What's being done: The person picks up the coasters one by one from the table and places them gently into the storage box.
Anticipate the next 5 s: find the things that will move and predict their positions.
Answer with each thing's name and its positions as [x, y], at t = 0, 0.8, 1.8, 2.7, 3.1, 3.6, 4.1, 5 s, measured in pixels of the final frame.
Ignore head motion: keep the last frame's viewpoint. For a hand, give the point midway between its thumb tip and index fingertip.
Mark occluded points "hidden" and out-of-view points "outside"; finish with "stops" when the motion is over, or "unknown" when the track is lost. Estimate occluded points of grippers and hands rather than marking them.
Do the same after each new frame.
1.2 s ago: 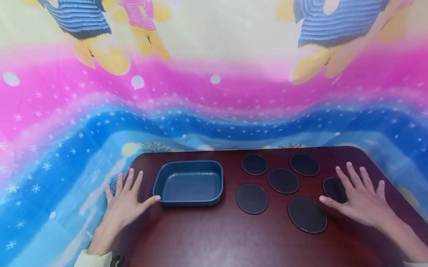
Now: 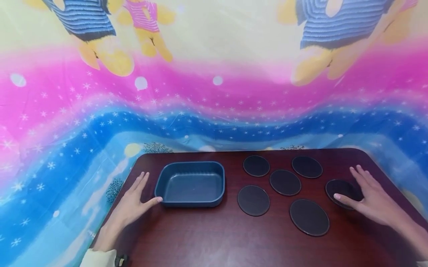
dark round coaster: [344, 194] [344, 194] [344, 194] [344, 194] [346, 193] [349, 193] [351, 194] [335, 176]
left hand: [156, 185] [159, 187] [162, 187] [165, 188] stops
right hand: [348, 181] [361, 182] [357, 178] [349, 191] [351, 189] [359, 187] [360, 186] [348, 171]

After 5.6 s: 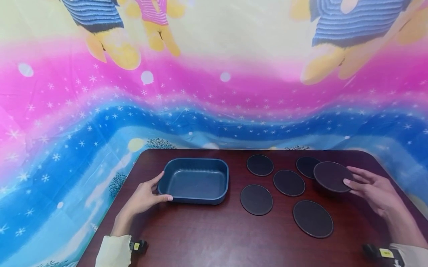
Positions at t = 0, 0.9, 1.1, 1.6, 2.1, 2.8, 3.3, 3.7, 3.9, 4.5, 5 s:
dark round coaster: [334, 177] [324, 175] [318, 175] [304, 173] [296, 173] [292, 174] [283, 173] [273, 174] [269, 174] [253, 175] [243, 174]
right hand: [348, 175] [337, 172] [331, 171] [316, 168] [309, 168] [304, 168] [297, 167] [285, 167] [281, 168] [265, 168] [255, 168]

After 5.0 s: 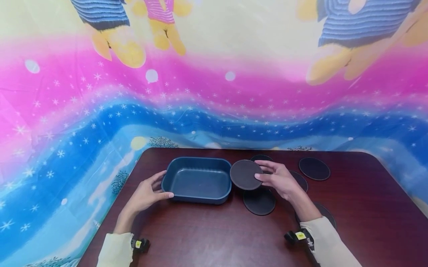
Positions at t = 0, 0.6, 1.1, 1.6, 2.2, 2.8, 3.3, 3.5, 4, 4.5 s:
dark round coaster: [246, 174] [239, 174] [230, 174] [223, 174] [216, 173] [211, 174] [210, 176] [210, 177] [211, 182] [209, 187]
right hand: [258, 168] [250, 167] [240, 168] [234, 167] [226, 167] [221, 167] [219, 169] [219, 170] [216, 171] [231, 168]

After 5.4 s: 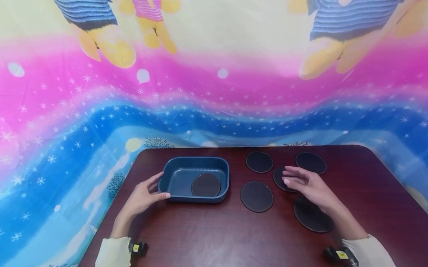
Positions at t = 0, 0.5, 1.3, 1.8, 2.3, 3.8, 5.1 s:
dark round coaster: [314, 214] [314, 214] [314, 214] [314, 214] [314, 214] [305, 188] [287, 170]
right hand: [287, 174] [308, 181] [318, 191] [319, 198] [320, 208] [315, 179] [298, 164]

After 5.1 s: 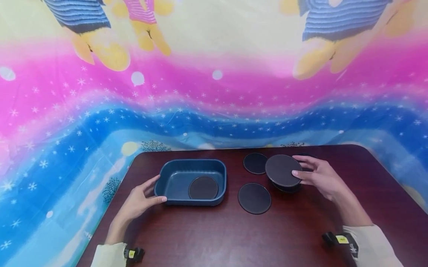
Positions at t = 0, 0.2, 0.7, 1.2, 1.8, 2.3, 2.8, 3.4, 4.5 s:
dark round coaster: [284, 171] [281, 170] [275, 169] [270, 169] [259, 168] [248, 168] [240, 170] [231, 171] [214, 175]
right hand: [295, 164] [292, 163] [286, 163] [281, 162] [270, 162] [258, 161] [250, 163] [241, 164] [222, 167]

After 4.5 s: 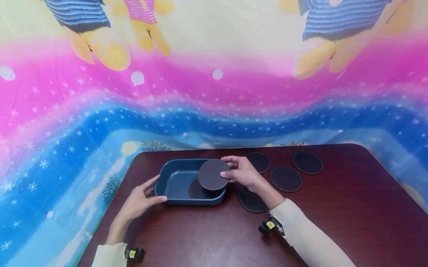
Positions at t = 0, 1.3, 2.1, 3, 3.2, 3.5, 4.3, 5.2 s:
dark round coaster: [214, 174] [204, 179] [202, 182] [206, 186] stops
right hand: [223, 167] [211, 171] [208, 173] [222, 167] [231, 167] [243, 169] [259, 176] [259, 189]

